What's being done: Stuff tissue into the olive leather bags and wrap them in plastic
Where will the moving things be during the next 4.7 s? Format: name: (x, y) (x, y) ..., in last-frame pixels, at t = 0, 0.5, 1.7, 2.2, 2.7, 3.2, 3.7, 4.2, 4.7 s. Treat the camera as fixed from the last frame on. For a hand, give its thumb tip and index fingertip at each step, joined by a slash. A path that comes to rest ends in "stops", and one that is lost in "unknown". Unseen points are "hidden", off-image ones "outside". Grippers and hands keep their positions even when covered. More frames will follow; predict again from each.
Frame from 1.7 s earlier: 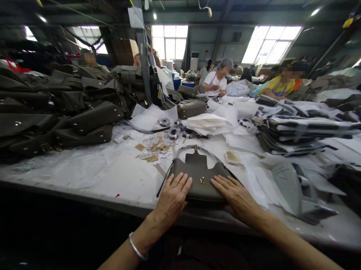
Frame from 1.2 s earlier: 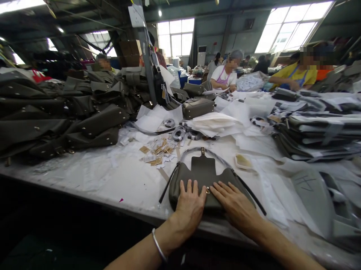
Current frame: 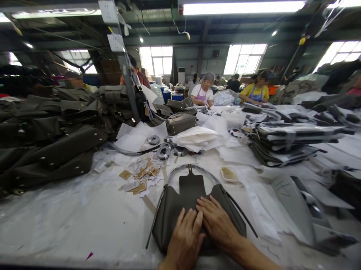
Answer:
olive leather handbag: (195, 211) (193, 210) hidden (193, 199) (195, 213) (190, 213) (192, 221) (194, 217) (196, 215)
translucent white tissue sheet: hidden hidden hidden (206, 136) (236, 152) (205, 190) (193, 188) (196, 209) (198, 208)
left hand: (203, 231)/(202, 212) (196, 235)/(204, 223) unknown
right hand: (201, 214)/(194, 208) (247, 201)/(244, 204) (219, 156)/(220, 157) (214, 141)/(214, 143) (242, 141)/(244, 142) (239, 223)/(232, 237) (197, 211)/(191, 203) (211, 232)/(196, 226) (206, 236)/(190, 222)

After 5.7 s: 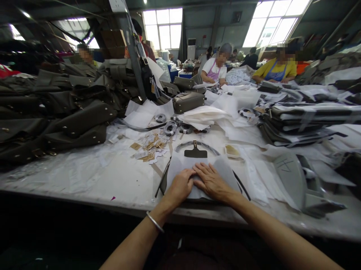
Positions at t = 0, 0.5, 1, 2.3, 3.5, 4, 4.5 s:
translucent white tissue sheet: (199, 177) (199, 179) (198, 183) (199, 187) stops
left hand: (191, 179)/(198, 174) (193, 168)/(195, 167) (193, 163)/(191, 165) (181, 162)/(189, 161) (191, 190)/(204, 183) (205, 198)/(208, 185) (201, 206)/(206, 188)
right hand: (196, 182)/(192, 170) (197, 175)/(194, 166) (199, 167)/(201, 166) (205, 157)/(203, 165) (198, 166)/(199, 163) (199, 167)/(198, 162) (207, 181)/(201, 179)

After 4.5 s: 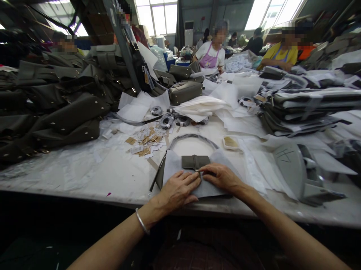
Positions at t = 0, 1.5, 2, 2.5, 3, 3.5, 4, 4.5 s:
left hand: (198, 199)/(203, 181) (187, 189)/(199, 184) (185, 188)/(190, 185) (189, 196)/(189, 192) (195, 194)/(196, 185) (196, 193)/(197, 189) (195, 194)/(201, 190) (200, 198)/(202, 185)
right hand: (204, 174)/(198, 172) (199, 179)/(193, 172) (200, 175)/(194, 171) (197, 182)/(193, 178) (196, 184)/(193, 181) (196, 184)/(194, 183) (196, 179)/(195, 181) (218, 204)/(204, 181)

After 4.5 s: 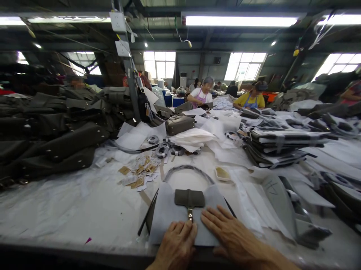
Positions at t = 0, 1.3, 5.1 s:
right hand: (216, 250)/(200, 219) (207, 171)/(203, 171) unknown

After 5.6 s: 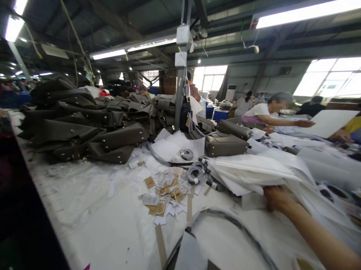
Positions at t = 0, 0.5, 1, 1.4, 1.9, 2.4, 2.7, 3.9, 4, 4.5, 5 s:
white rectangular foam pad: (261, 197) (238, 194) (241, 188) outside outside outside outside outside outside outside outside
right hand: (266, 204)/(257, 193) (250, 204)/(245, 188) (243, 197)/(253, 202) outside outside outside outside outside outside outside outside

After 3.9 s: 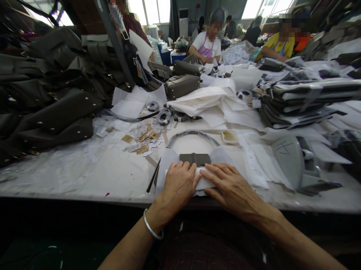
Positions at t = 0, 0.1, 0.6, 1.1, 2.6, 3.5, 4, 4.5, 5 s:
white rectangular foam pad: (199, 178) (199, 180) (196, 183) (195, 181) (191, 179) (193, 180) (189, 173) (190, 174) (190, 176)
left hand: (199, 175)/(196, 169) (200, 177)/(196, 171) (198, 183)/(197, 168) (194, 190)/(199, 175) (189, 187)/(198, 179) (186, 187)/(201, 178) (182, 183)/(196, 170) (181, 185)/(196, 173) (180, 187)/(197, 174)
right hand: (208, 187)/(201, 173) (208, 188)/(201, 174) (199, 195)/(197, 174) (198, 193)/(197, 175) (207, 190)/(195, 175) (250, 141)/(248, 141) (271, 165)/(268, 159) (269, 153)/(266, 145) (261, 156)/(257, 153)

